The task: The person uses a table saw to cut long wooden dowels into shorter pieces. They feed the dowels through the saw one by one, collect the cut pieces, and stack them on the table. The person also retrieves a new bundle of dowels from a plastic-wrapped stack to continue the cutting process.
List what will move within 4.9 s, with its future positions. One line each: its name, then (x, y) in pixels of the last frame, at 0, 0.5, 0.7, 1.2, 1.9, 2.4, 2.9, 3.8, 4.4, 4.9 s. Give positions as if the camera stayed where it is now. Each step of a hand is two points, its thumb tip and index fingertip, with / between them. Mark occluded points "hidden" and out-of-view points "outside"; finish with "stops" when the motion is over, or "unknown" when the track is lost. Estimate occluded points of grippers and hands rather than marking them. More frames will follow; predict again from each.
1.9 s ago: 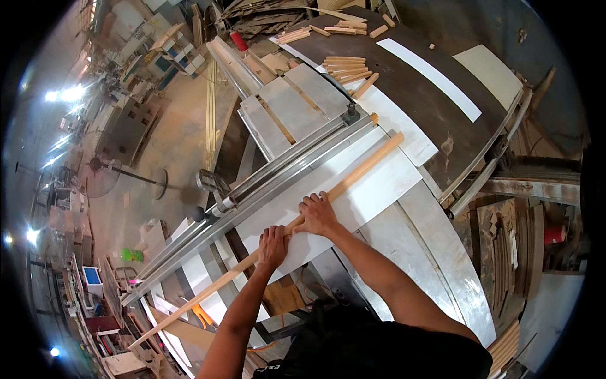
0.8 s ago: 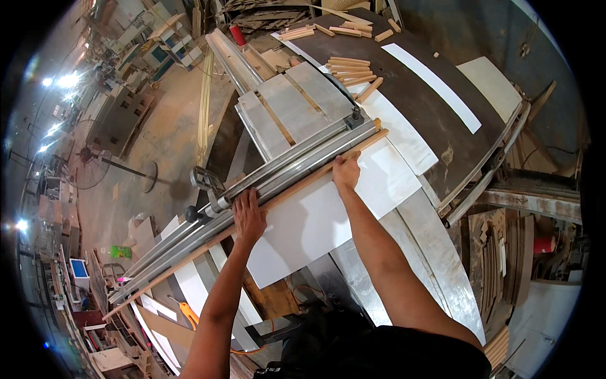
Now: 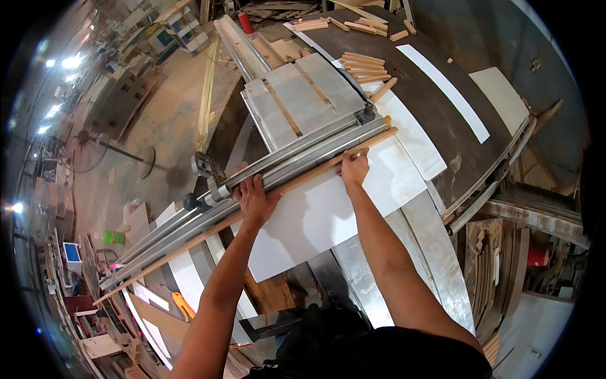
long wooden dowel: (252, 208) (254, 204) (251, 206) (251, 203) (252, 203) (255, 200) stops
right hand: (346, 151)/(363, 149) (351, 147)/(365, 145) (354, 146)/(368, 143) (353, 143)/(365, 143) (352, 142)/(362, 142) (355, 140)/(366, 139) (354, 138)/(364, 137) stops

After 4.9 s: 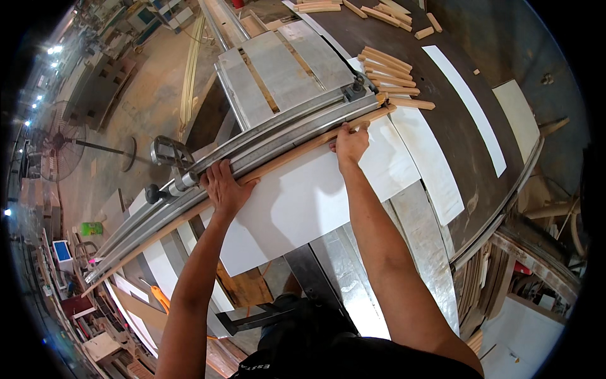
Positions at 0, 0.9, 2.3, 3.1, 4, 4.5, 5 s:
long wooden dowel: (225, 193) (227, 191) (206, 275) (171, 293) (72, 342) hidden (438, 303)
left hand: (254, 182)/(227, 159) (258, 176)/(230, 158) (199, 285)/(181, 294) (136, 299)/(149, 308) unknown
right hand: (345, 125)/(362, 123) (347, 120)/(363, 119) (423, 228)/(430, 227) (482, 232)/(484, 217) unknown

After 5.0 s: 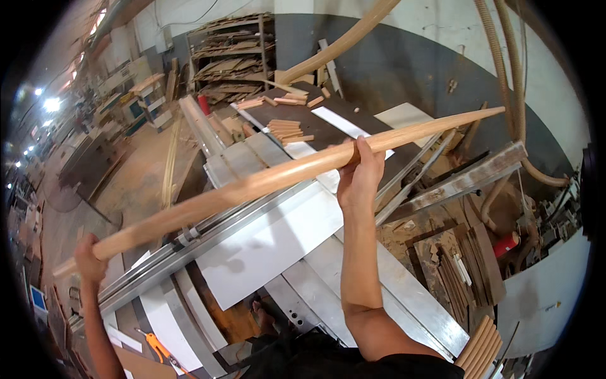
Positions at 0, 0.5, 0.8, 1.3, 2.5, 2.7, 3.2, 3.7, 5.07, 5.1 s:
long wooden dowel: (303, 169) (306, 240) (307, 235) (318, 190) (318, 186) (321, 191) (311, 196) (302, 193) (297, 194) (297, 194)
left hand: (102, 248)/(94, 247) (158, 341)/(151, 343) (220, 299)/(211, 300) (227, 226)/(215, 215) (250, 242)/(242, 229) (256, 243)/(245, 235) (246, 246)/(238, 243) (244, 238)/(229, 218) stops
right hand: (362, 136)/(366, 137) (336, 206)/(341, 205) (324, 226)/(336, 213) (298, 236)/(305, 218) (276, 231)/(283, 211) (278, 228)/(289, 210) (278, 226)/(289, 211) (280, 226)/(291, 210) (281, 228)/(288, 217) (281, 228)/(288, 217)

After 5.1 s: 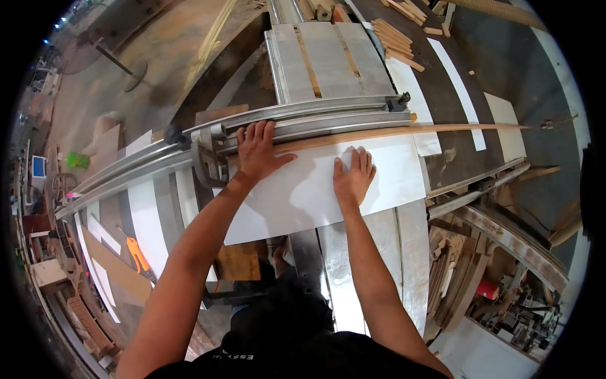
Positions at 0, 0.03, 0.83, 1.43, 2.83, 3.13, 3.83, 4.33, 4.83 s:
left hand: (289, 155)/(274, 124) (289, 155)/(273, 123) (290, 154)/(277, 123) (322, 150)/(308, 116) (346, 140)/(332, 111) (341, 137)/(326, 110) (337, 139)/(324, 109) (339, 139)/(324, 107) (370, 137)/(357, 101)
right hand: (339, 161)/(354, 151) (338, 161)/(354, 151) (368, 131)/(368, 144) (361, 133)/(361, 136) (444, 129)/(445, 121) (440, 129)/(442, 119) stops

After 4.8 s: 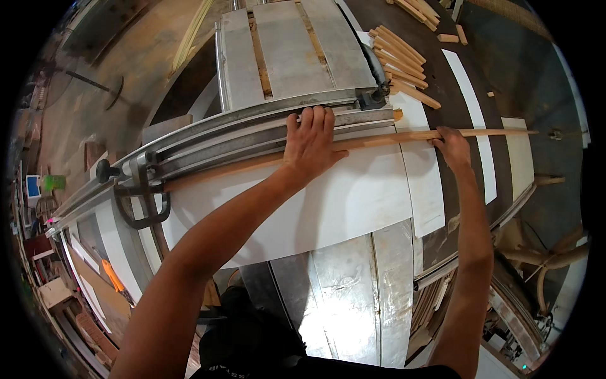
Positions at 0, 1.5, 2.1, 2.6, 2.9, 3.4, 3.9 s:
left hand: (344, 155)/(327, 110) (349, 146)/(338, 115) (345, 150)/(333, 113) (342, 151)/(330, 112) (342, 150)/(331, 110) (339, 150)/(326, 110) (339, 148)/(325, 109)
right hand: (434, 142)/(440, 129) (441, 135)/(443, 124) (435, 135)/(439, 122) (446, 133)/(448, 121) stops

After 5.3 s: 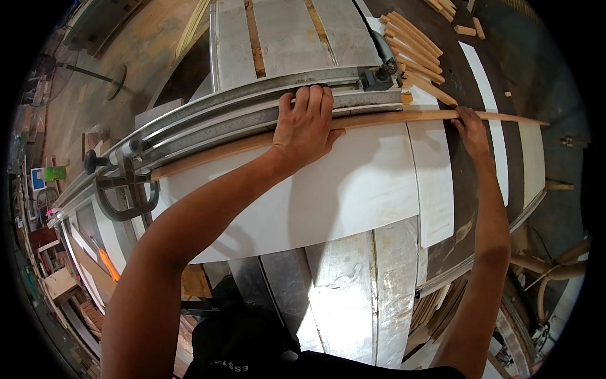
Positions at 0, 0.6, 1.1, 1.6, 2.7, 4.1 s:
right hand: (456, 120)/(459, 107) (454, 119)/(457, 106) (453, 120)/(457, 107) (454, 119)/(461, 107) (454, 118)/(472, 94) (453, 119)/(471, 93)

